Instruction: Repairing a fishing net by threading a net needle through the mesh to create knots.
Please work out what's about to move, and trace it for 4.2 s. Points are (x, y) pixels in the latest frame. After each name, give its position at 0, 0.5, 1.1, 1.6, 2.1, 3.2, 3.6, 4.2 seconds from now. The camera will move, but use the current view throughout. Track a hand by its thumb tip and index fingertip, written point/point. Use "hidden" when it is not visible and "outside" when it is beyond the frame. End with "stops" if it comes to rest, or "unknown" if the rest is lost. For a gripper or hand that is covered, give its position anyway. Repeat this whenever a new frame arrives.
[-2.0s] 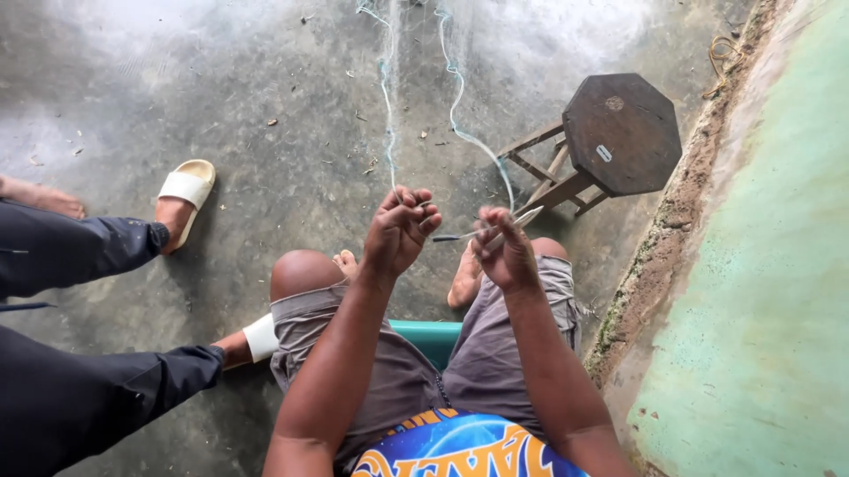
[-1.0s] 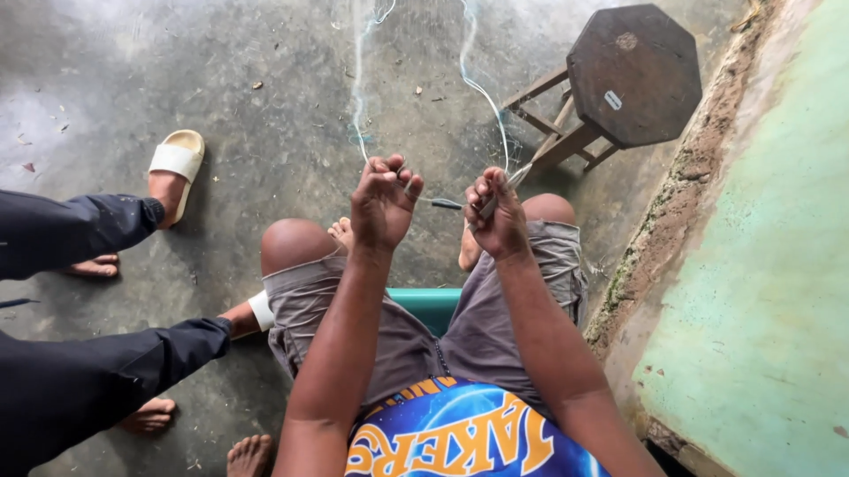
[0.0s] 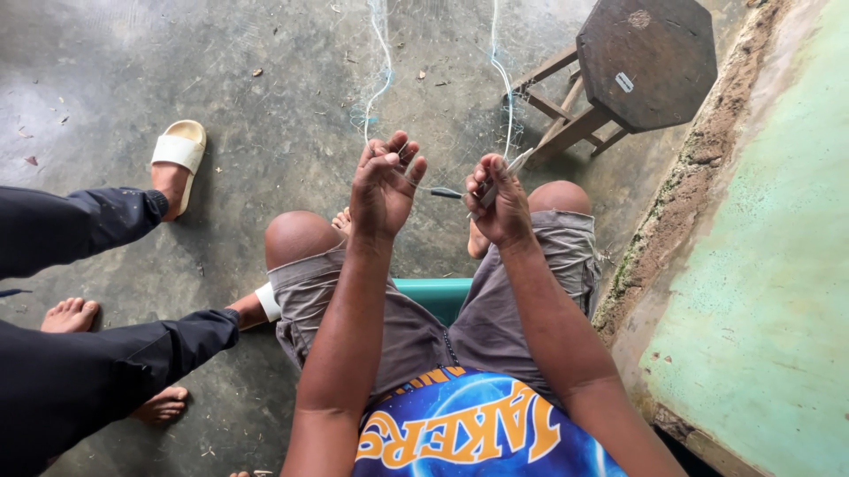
fishing net with white rope and sinkers: (378, 93) (359, 89) (356, 70) (368, 66) (365, 71) (355, 72) (351, 73) (346, 74)
white net needle: (501, 180) (489, 170) (441, 164) (427, 157) (423, 162) (397, 124) (417, 79) (431, 180)
left hand: (395, 157)/(383, 156) (393, 164)/(382, 162) (383, 167)/(372, 173) (380, 166)/(373, 173) (378, 164)/(370, 173) (384, 162)/(368, 160) (379, 158)/(363, 157) (371, 159)/(359, 157)
right hand: (498, 158)/(485, 160) (482, 148)/(468, 148) (435, 173)/(435, 159) (420, 161)/(420, 153) (420, 164)/(425, 156) (393, 105)/(393, 100) (426, 73)/(419, 69) (408, 166)/(392, 169)

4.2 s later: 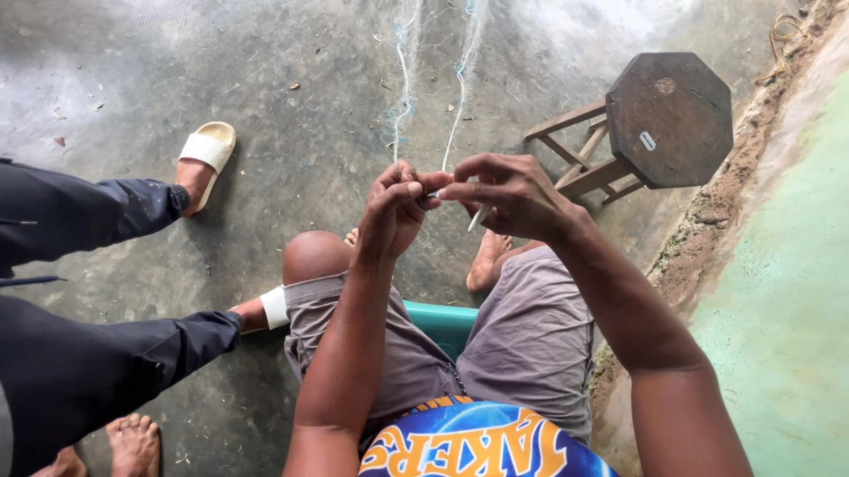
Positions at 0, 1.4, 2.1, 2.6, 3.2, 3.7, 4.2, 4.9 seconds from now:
white net needle: (480, 212) (473, 184) (467, 235) (441, 224) (464, 178) (489, 190) (497, 199) (518, 156)
left hand: (419, 185)/(407, 181) (438, 186)/(433, 183) (429, 187)/(424, 184) (427, 187)/(423, 183) (428, 184)/(422, 183) (432, 181)/(423, 182) (425, 183)/(419, 184) (416, 180)/(408, 185)
right hand: (459, 196)/(445, 197) (442, 193)/(452, 173) (474, 214)/(464, 207) (446, 207)/(443, 202) (472, 180)/(470, 170) (497, 194)/(501, 184) (512, 203)/(511, 200) (531, 132)/(525, 124)

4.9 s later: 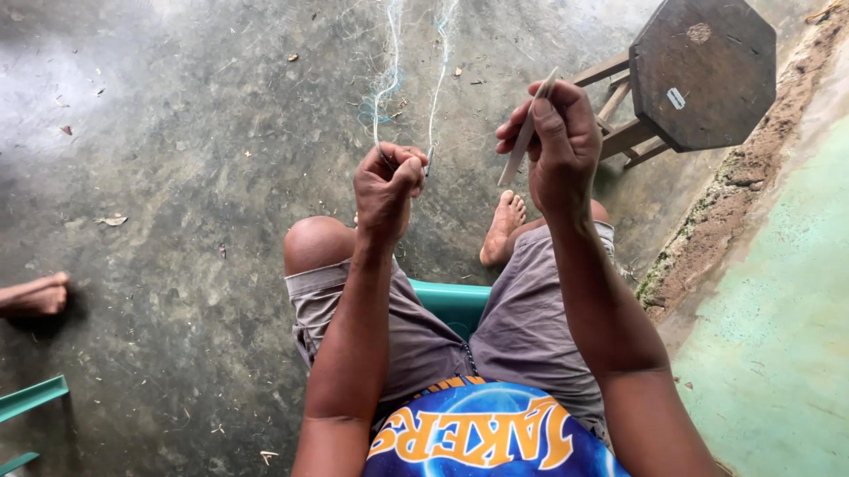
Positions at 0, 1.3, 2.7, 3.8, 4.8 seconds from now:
fishing net with white rope and sinkers: (395, 82) (374, 78) (360, 86) (357, 84) (368, 87)
white net needle: (527, 130) (514, 228) (498, 227) (532, 213) (518, 198)
left hand: (416, 160)/(408, 166) (393, 144)/(383, 148) (387, 144)/(374, 149) (380, 136)/(373, 138) (377, 154)/(372, 155)
right hand: (541, 102)/(534, 92) (511, 221)/(506, 200) (496, 224)/(492, 208) (514, 235)/(510, 212) (481, 221)/(478, 216)

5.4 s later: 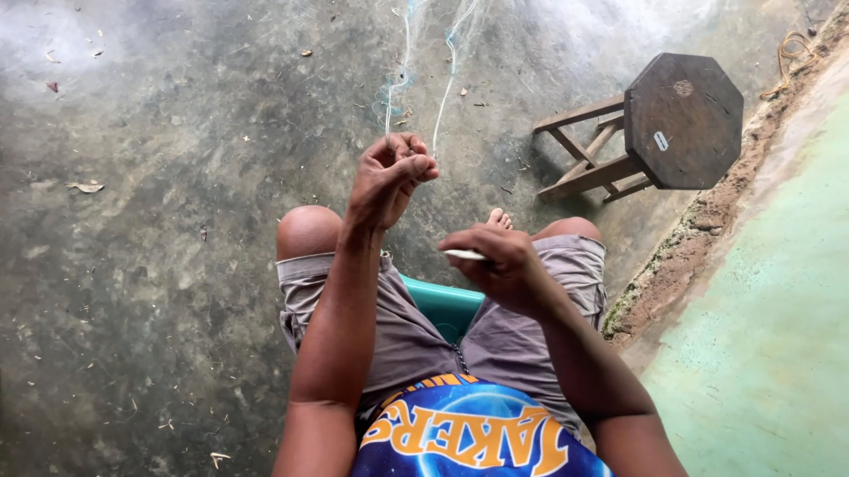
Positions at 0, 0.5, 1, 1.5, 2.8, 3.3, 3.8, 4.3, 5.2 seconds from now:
fishing net with white rope and sinkers: (405, 80) (425, 88) (406, 79) (393, 76) (402, 69) (408, 71) (411, 72) (403, 71) (422, 67)
white net needle: (467, 254) (382, 251) (494, 141) (452, 135) (477, 228) (464, 180) (455, 143) (445, 149) (453, 183)
left hand: (426, 159)/(404, 165) (434, 179)/(420, 181) (408, 157)/(397, 164) (403, 152)/(392, 160) (410, 147)/(402, 157) (411, 146)/(401, 157) (412, 145)/(402, 156) (411, 145)/(403, 155) (423, 146)/(412, 155)
right hand: (447, 254)/(439, 248) (393, 247)/(377, 231) (500, 158)/(489, 151) (455, 139)/(450, 130) (445, 254)/(471, 220) (574, 172)/(575, 164) (464, 147)/(458, 138) (457, 152)/(448, 147) (446, 207)/(452, 183)

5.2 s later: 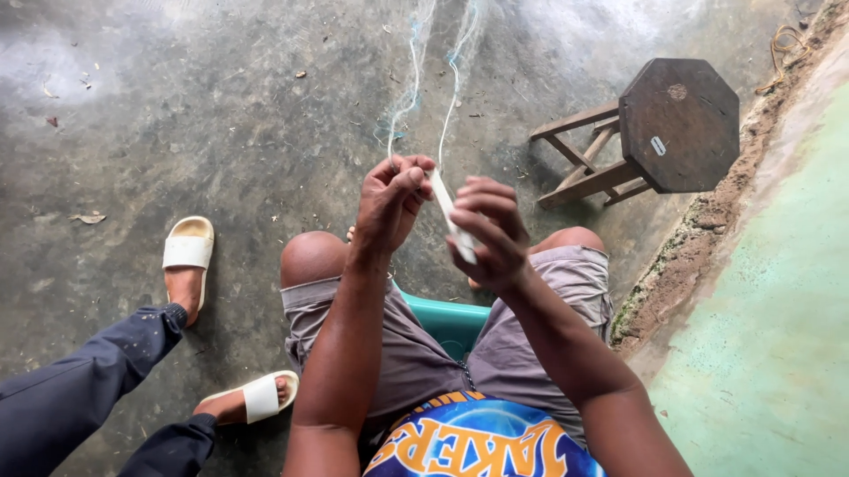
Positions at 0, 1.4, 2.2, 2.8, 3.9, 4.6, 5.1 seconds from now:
white net needle: (451, 215) (511, 168) (553, 184) (643, 127) (678, 205) (607, 260) (628, 247)
left hand: (419, 172)/(408, 181) (428, 173)/(417, 178) (436, 181)/(417, 175) (437, 181)/(420, 177) (431, 174)/(414, 176) (421, 156)/(419, 161) (433, 191)/(423, 168)
right hand: (445, 239)/(450, 215) (495, 171)/(494, 169) (534, 191)/(538, 188) (606, 117)/(610, 122) (641, 184)/(640, 187) (573, 251)/(571, 250) (607, 229)/(605, 226)

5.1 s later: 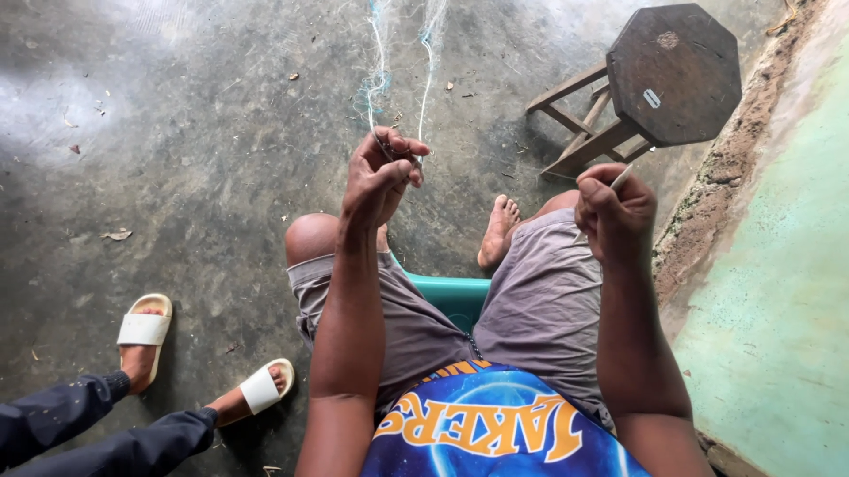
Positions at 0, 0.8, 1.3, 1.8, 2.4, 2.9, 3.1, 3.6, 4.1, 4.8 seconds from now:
fishing net with white rope and sinkers: (382, 77) (411, 62) (497, 34) (473, 23) (444, 27) (431, 54) (427, 59) (417, 55) (408, 57) (407, 64)
white net needle: (608, 196) (511, 177) (488, 187) (481, 143) (494, 122) hidden hidden hidden hidden hidden
razor blade: (651, 98) (651, 98) (651, 98) (651, 98) (642, 108) (608, 109) (538, 128) (469, 127) (455, 131) (453, 131)
left hand: (410, 163)/(398, 143) (425, 154)/(403, 134) (489, 139)/(468, 124) (455, 143)/(435, 136) (439, 134)/(420, 132) (442, 142)/(423, 131) (441, 148)/(422, 136) (443, 145)/(423, 134) (451, 141)/(427, 134) (451, 143)/(428, 134)
right hand: (584, 180)/(582, 178) (523, 153)/(511, 148) (509, 147)/(474, 162) (625, 116)/(655, 108) (637, 111)/(636, 107) (613, 113)/(618, 109) (540, 133)/(552, 122) (466, 132)/(475, 127) (453, 136)/(458, 130) (455, 132)/(456, 133)

